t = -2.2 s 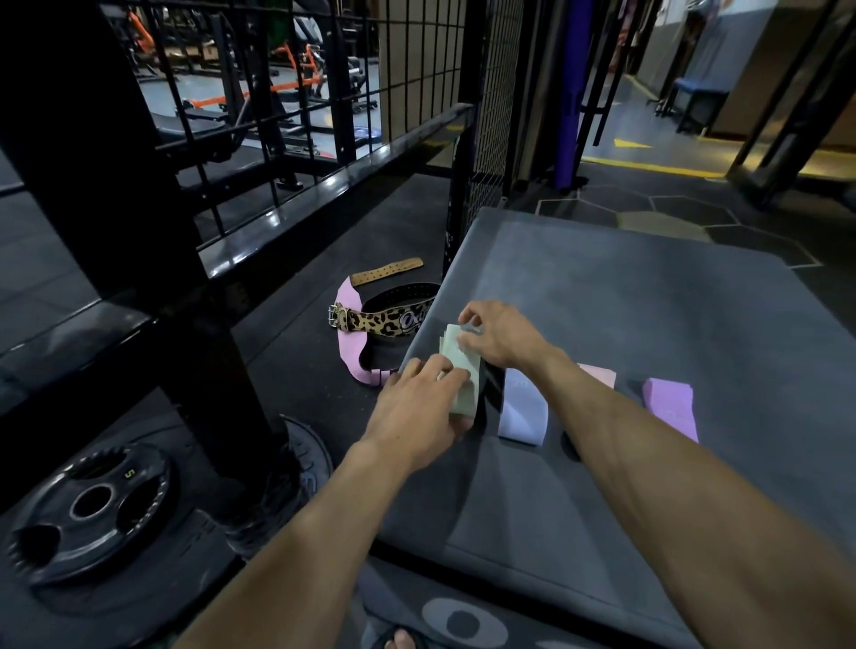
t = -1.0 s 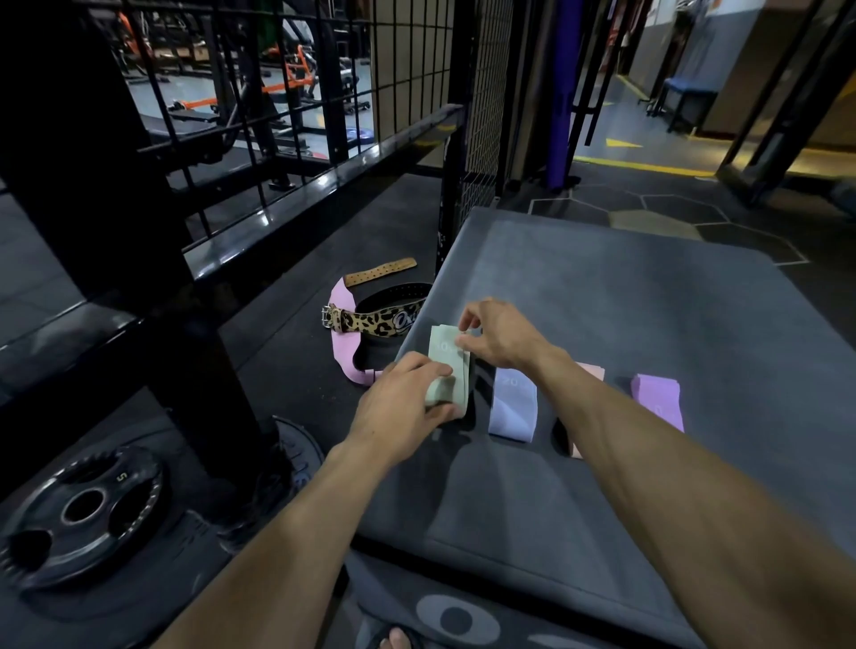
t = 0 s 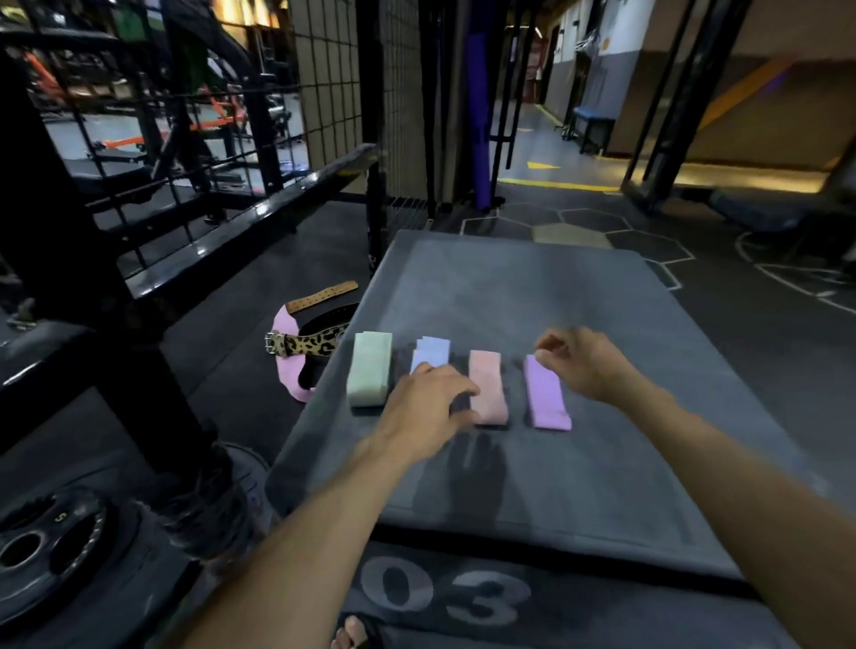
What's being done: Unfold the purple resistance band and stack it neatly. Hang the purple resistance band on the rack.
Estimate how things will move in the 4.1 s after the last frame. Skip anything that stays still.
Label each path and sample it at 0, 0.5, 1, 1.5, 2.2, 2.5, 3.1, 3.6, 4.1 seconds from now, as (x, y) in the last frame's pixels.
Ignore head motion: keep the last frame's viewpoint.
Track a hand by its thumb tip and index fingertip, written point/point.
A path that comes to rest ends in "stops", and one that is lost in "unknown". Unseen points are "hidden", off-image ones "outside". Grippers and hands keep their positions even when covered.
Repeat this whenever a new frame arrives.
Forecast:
purple resistance band: (546, 392) (541, 387) (539, 388) (540, 385) (550, 380) (594, 401) (518, 447) hidden hidden
left hand: (478, 412)/(477, 388) (544, 414)/(539, 401) (537, 407)/(538, 397) (541, 398)/(542, 387) (565, 392)/(557, 377) (598, 372)/(589, 362) (493, 396)/(529, 387) unknown
right hand: (542, 357)/(545, 358) (564, 417)/(573, 411) (559, 416)/(572, 409) (562, 411)/(569, 403) (581, 385)/(589, 369) (608, 357)/(605, 330) (545, 435)/(508, 385) unknown

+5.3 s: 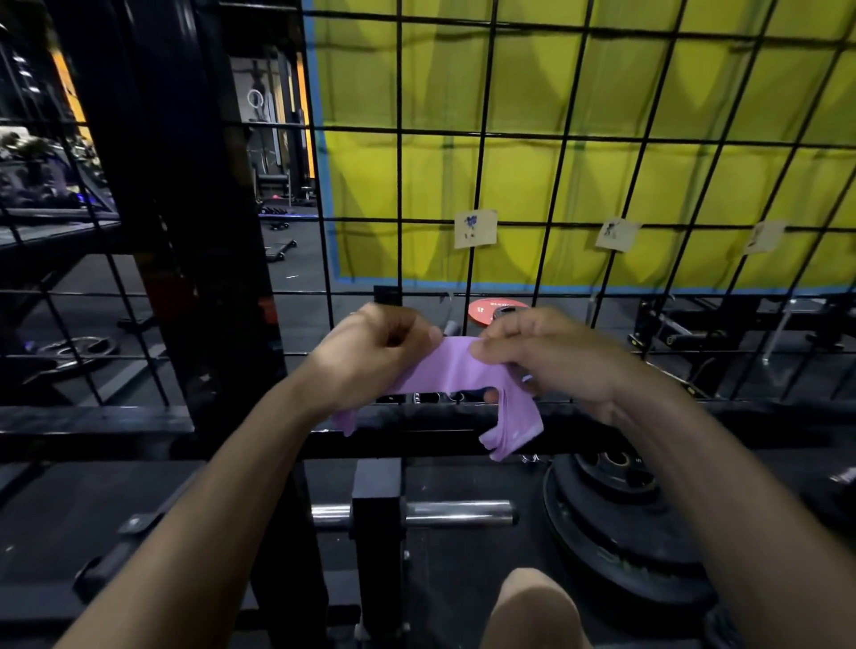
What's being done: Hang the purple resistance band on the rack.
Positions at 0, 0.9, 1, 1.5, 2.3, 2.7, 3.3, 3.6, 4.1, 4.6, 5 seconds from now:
purple resistance band: (455, 372) (433, 425) (441, 408) (440, 405) (445, 432) (434, 455) (441, 484) (450, 485) (457, 481) (466, 492) (547, 594)
left hand: (437, 327)/(420, 360) (439, 357)/(423, 384) (439, 364)/(427, 383) (443, 382)/(427, 382) (434, 380)/(421, 428) (418, 433)/(421, 478) (419, 510)/(425, 505) (433, 503)/(451, 495) (428, 486)/(445, 485) (435, 498)/(439, 489) (398, 471)/(404, 471)
right hand: (473, 350)/(478, 362) (454, 364)/(446, 376) (456, 364)/(445, 379) (448, 374)/(444, 379) (446, 376)/(452, 401) (465, 398)/(446, 430) (476, 521)/(461, 489) (448, 507)/(440, 496) (454, 507)/(444, 493) (448, 507)/(436, 488) (505, 452)/(497, 453)

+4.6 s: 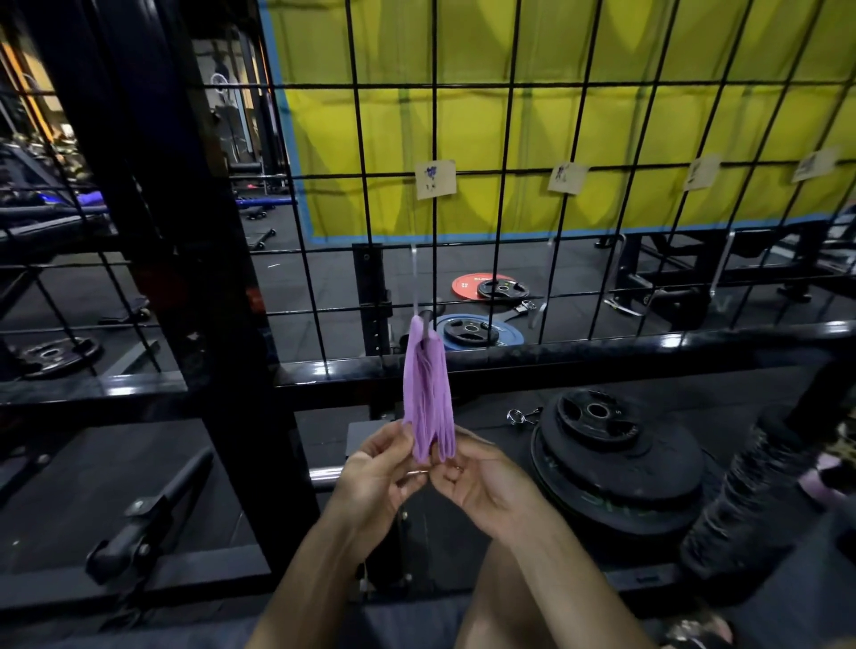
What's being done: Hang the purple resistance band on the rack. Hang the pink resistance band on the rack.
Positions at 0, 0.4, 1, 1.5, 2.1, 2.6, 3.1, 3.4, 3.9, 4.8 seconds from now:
purple resistance band: (428, 388) (472, 364) stops
pink resistance band: hidden hidden hidden outside outside outside outside outside outside (596, 431)
left hand: (418, 435)/(422, 429) (380, 408)/(385, 406) (474, 345)/(478, 336) outside outside outside outside outside outside (581, 362)/(572, 412)
right hand: (430, 442)/(419, 428) (477, 385)/(470, 386) (510, 350)/(502, 333) outside outside outside outside outside outside (625, 403)/(601, 393)

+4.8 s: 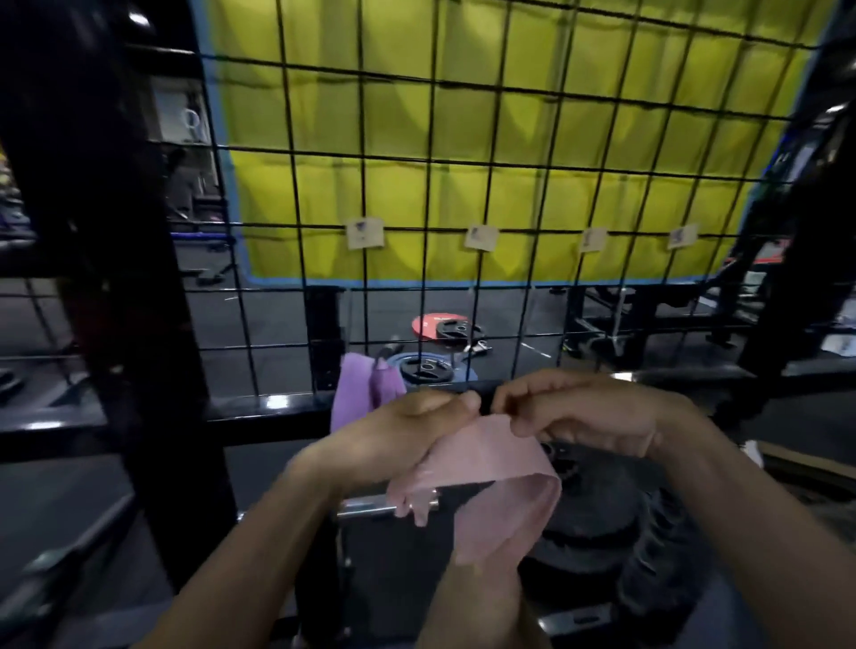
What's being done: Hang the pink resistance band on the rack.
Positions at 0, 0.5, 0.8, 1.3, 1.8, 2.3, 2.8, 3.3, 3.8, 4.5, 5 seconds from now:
pink resistance band: (492, 462) (475, 353) (466, 336) (464, 347) (492, 351) (518, 359) (494, 369) (477, 392) (487, 407) (477, 410) (477, 417)
left hand: (481, 399)/(474, 445) (465, 314)/(421, 340) (453, 296)/(421, 322) (451, 306)/(430, 320) (481, 327)/(460, 344) (502, 345)/(478, 349) (486, 355)/(498, 380) (474, 374)/(498, 380) (462, 412)/(499, 427) (463, 432)/(482, 447) (466, 469)/(475, 466)
right hand: (516, 436)/(498, 427) (488, 347)/(487, 355) (469, 326)/(477, 337) (466, 338)/(480, 363) (501, 340)/(496, 350) (504, 336)/(503, 355) (509, 320)/(491, 369) (511, 376)/(484, 354) (500, 418)/(486, 427) (488, 446)/(468, 443) (484, 461)/(465, 474)

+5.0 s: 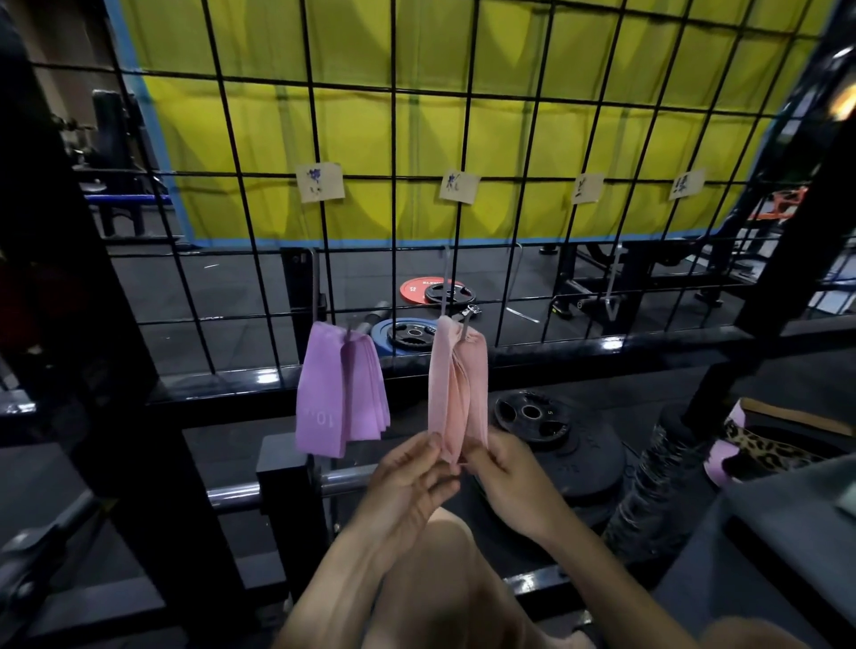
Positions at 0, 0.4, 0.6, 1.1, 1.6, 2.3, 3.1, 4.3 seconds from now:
pink resistance band: (457, 388) (462, 381) (461, 379) (458, 379) (464, 377) (458, 377) (458, 368) (448, 385)
left hand: (446, 443)/(456, 440) (438, 427)/(448, 430) (435, 436)/(419, 415) (427, 331)/(455, 305) (443, 335)/(473, 315) (442, 335)/(452, 307) (469, 364)/(443, 311) (431, 358)/(432, 353)
right hand: (465, 434)/(445, 448) (461, 442)/(455, 438) (483, 401)/(492, 401) (477, 347)/(477, 302) (479, 333)/(481, 332) (466, 332)/(468, 331) (471, 344)/(473, 331) (470, 369)/(477, 376)

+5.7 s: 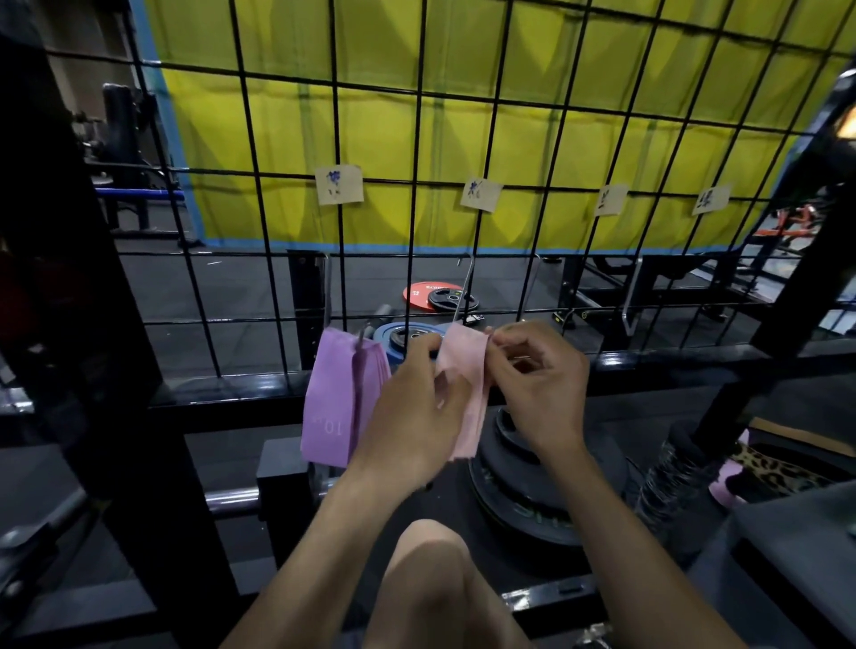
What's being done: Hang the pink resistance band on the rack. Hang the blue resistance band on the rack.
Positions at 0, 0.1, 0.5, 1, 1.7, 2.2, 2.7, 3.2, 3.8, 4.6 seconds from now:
pink resistance band: (464, 385) (470, 379) (477, 411) (469, 411) (472, 380) (471, 387) (466, 392) (467, 389) (464, 395) (468, 401)
left hand: (465, 365)/(457, 343) (473, 369)/(458, 340) (484, 351)/(481, 341) (472, 352)/(463, 352) (458, 423)/(465, 386) (465, 450)/(473, 423) (434, 445)/(447, 462) (451, 418)/(460, 446) (436, 444)/(440, 471) (779, 543)/(781, 558)
right hand: (494, 347)/(492, 349) (495, 346)/(493, 348) (489, 344)/(492, 341) (489, 350)/(489, 347) (476, 412)/(487, 417) (479, 425)/(491, 429) (488, 443)/(496, 444) (477, 444)/(488, 442) (484, 445)/(492, 445) outside

